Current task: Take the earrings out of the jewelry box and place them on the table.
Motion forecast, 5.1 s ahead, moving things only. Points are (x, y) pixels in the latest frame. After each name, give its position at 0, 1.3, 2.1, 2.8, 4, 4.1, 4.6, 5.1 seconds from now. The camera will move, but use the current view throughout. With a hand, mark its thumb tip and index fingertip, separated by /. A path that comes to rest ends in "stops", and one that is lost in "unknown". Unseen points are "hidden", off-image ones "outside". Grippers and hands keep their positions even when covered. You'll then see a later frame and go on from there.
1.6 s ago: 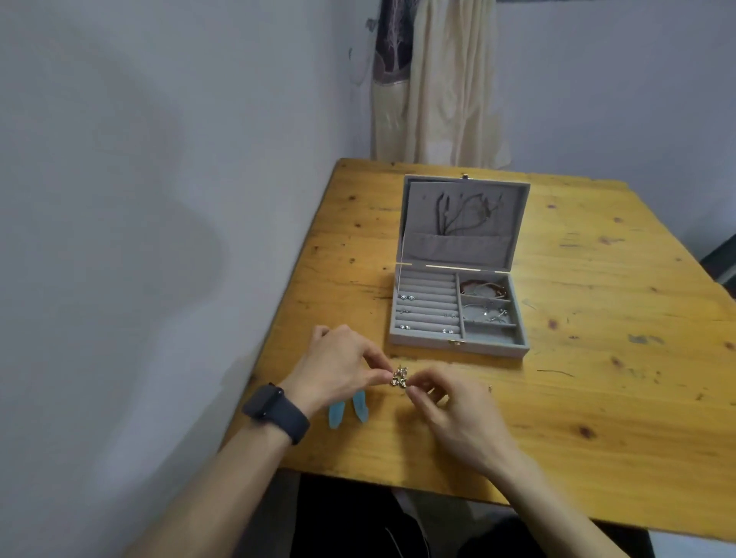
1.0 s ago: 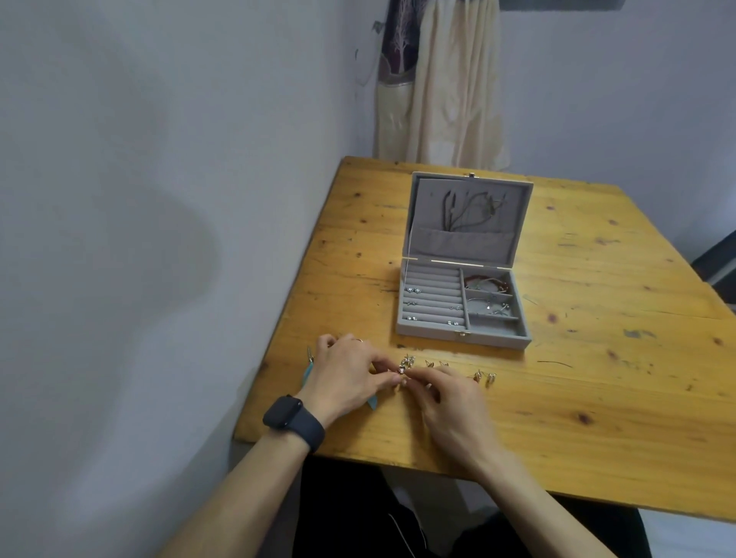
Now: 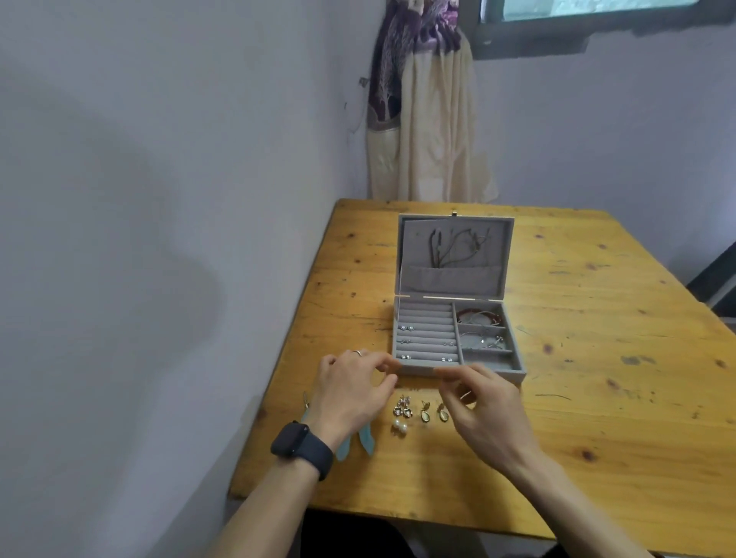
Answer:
ornate cluster stud earrings: (406, 328) (418, 325) (437, 437) stops
small stud earrings: hidden hidden hidden hidden (448, 343) (453, 341) (467, 388) (483, 443)
left hand: (397, 366)/(399, 357) (416, 322)/(410, 323) (439, 430)/(434, 423) (441, 432)/(434, 420) (450, 334)/(444, 335) (452, 333)/(448, 337) (482, 436)/(474, 432) (480, 441)/(471, 436)
right hand: (440, 387)/(432, 372) (427, 323)/(427, 325) (442, 442)/(445, 438) (446, 445)/(446, 435) (451, 339)/(450, 339) (460, 339)/(458, 338) (500, 450)/(498, 445) (490, 450)/(489, 441)

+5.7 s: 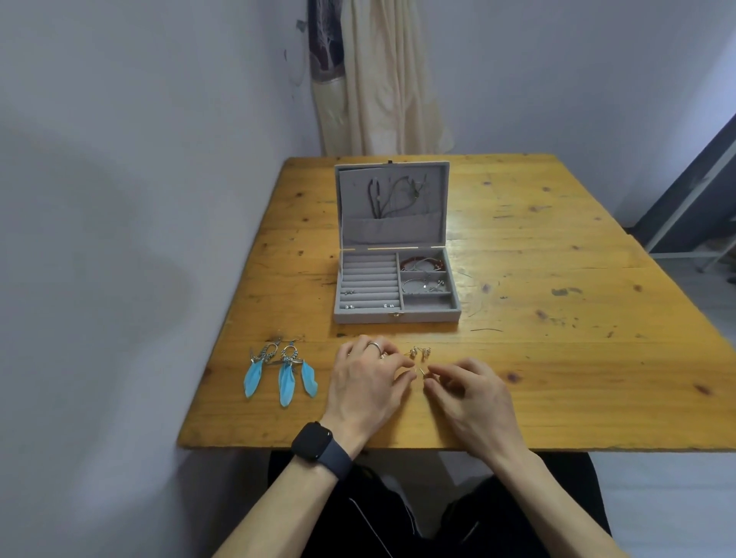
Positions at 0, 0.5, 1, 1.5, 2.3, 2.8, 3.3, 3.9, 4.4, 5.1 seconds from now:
small silver stud earrings: (348, 292) (349, 292) (350, 292) (349, 292) (344, 348) (341, 389) stops
left hand: (414, 372)/(407, 364) (345, 281)/(344, 276) (346, 280)/(347, 280) (337, 285)/(337, 288) (335, 390)/(333, 386) (335, 389)/(332, 385) (334, 387)/(332, 383) (331, 303)/(332, 298) (343, 292)/(346, 292) (343, 293)/(346, 292)
right hand: (426, 381)/(427, 368) (366, 285)/(366, 278) (351, 287)/(347, 285) (358, 288)/(359, 287) (372, 411)/(372, 404) (341, 392)/(345, 389) (342, 391)/(343, 384) (364, 310)/(365, 305) (345, 302)/(350, 299) (348, 303)/(346, 302)

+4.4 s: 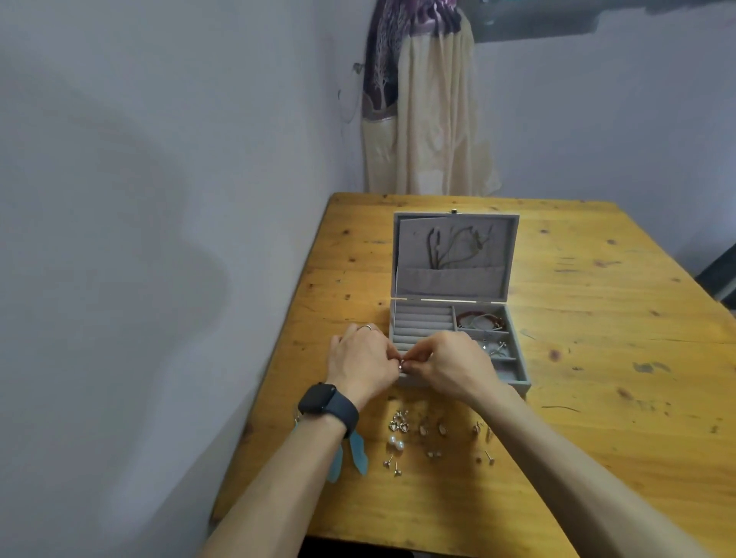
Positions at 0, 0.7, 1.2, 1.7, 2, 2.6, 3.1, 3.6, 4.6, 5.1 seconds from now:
crystal stud earrings: (400, 366) (399, 366) hidden hidden hidden hidden (434, 477) stops
left hand: (397, 350)/(399, 349) (397, 352)/(399, 349) (406, 355)/(398, 350) (408, 365)/(391, 364) (406, 365)/(398, 372) (434, 478)/(425, 470) (432, 476)/(421, 468) (430, 476)/(422, 469) (433, 478)/(427, 466) (431, 389)/(426, 378)
right hand: (399, 361)/(403, 356) (403, 363)/(399, 361) (449, 364)/(451, 367) (481, 470)/(484, 468) (478, 474)/(480, 470) (442, 482)/(446, 481) (437, 483)/(440, 476) (438, 482)/(441, 477) (445, 490)/(445, 477) (465, 425)/(464, 415)

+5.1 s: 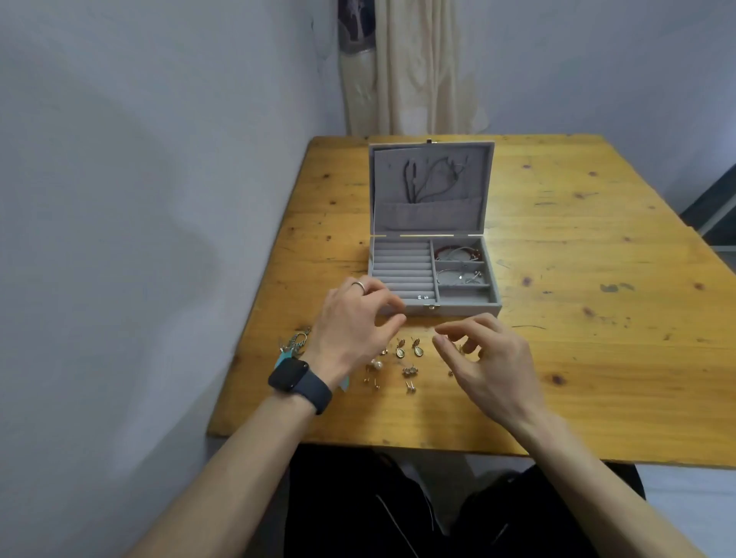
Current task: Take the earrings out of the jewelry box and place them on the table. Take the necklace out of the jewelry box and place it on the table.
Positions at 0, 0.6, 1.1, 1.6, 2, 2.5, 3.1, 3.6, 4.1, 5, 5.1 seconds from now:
crystal stud earrings: (423, 298) (418, 298) (420, 296) (432, 327) (444, 355) (460, 395) (462, 394) (461, 397) (463, 398) (461, 386) hidden
left hand: (404, 313)/(401, 304) (413, 285)/(412, 287) (420, 284)/(420, 281) (402, 304)/(417, 304) (416, 286)/(416, 287) (459, 387)/(451, 385) (458, 385)/(451, 379) (461, 387)/(453, 381) (461, 386)/(452, 378) (429, 221)/(427, 210) (423, 205)/(418, 195)
right hand: (435, 341)/(435, 333) (426, 295)/(418, 294) (423, 292)/(430, 295) (483, 364)/(486, 368) (475, 386)/(477, 384) (467, 397)/(471, 394) (472, 402)/(471, 396) (467, 401)/(466, 394) (469, 401)/(468, 393) (494, 232)/(497, 216) (480, 212)/(483, 199)

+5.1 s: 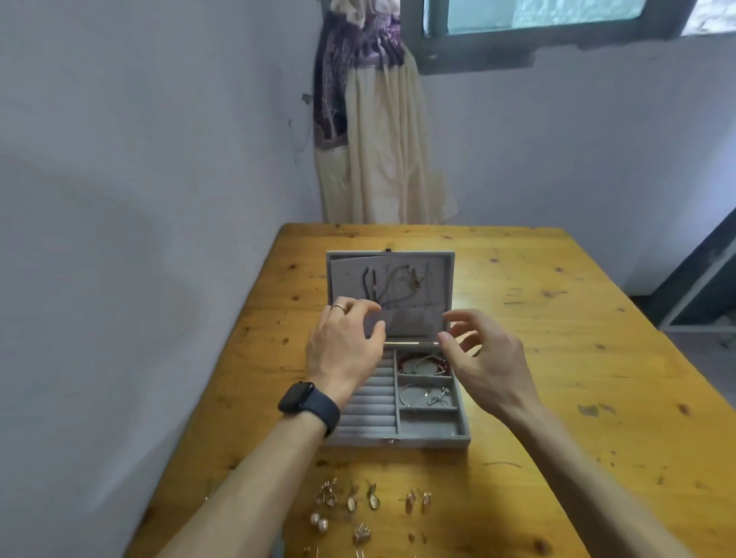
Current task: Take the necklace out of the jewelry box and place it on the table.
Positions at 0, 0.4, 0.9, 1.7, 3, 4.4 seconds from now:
brown cord necklace: (378, 285) (378, 285) (373, 282) (376, 255) (402, 200) (315, 258)
thin silver pendant necklace: hidden hidden hidden hidden (419, 287) (377, 305)
left hand: (381, 319)/(377, 306) (363, 293)/(355, 274) (368, 284)/(358, 282) (369, 210)/(369, 209) (356, 112)/(366, 99) (301, 189)/(318, 185)
right hand: (441, 333)/(443, 318) (403, 281)/(410, 255) (402, 283)/(409, 250) (399, 287)/(406, 248) (448, 278)/(443, 275) (390, 279)/(400, 285)

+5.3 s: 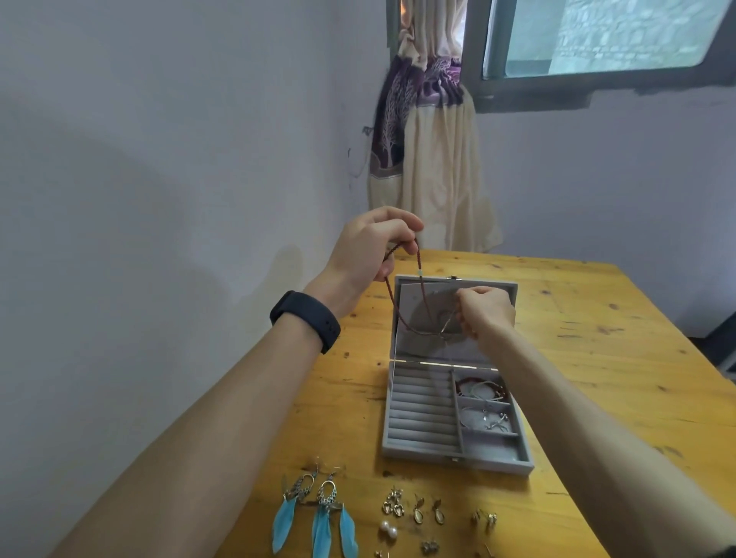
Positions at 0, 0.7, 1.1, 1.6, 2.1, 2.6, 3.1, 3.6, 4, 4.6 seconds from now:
brown cord necklace: (409, 293) (397, 285) (415, 250) (420, 247) (493, 342) (638, 535) (598, 468) (592, 448) (590, 452) (594, 459)
thin silver pendant necklace: (447, 322) (468, 289) (487, 256) (524, 265) (655, 383) outside (667, 486) (681, 478) (681, 487) (693, 479)
left hand: (403, 232)/(420, 232) (383, 211)/(395, 203) (390, 158)/(406, 146) (378, 147)/(393, 131) (428, 276)/(442, 264) (623, 447)/(649, 443) (592, 403)/(606, 408) (617, 464)/(617, 462) (647, 514)/(638, 512) (646, 529)/(637, 517)
right hand: (461, 295)/(451, 303) (505, 237)/(493, 249) (545, 164)/(528, 173) (620, 200)/(597, 203) outside outside (705, 421)/(695, 428) (671, 505)/(662, 485) (660, 538)/(661, 530) (678, 502)/(678, 500)

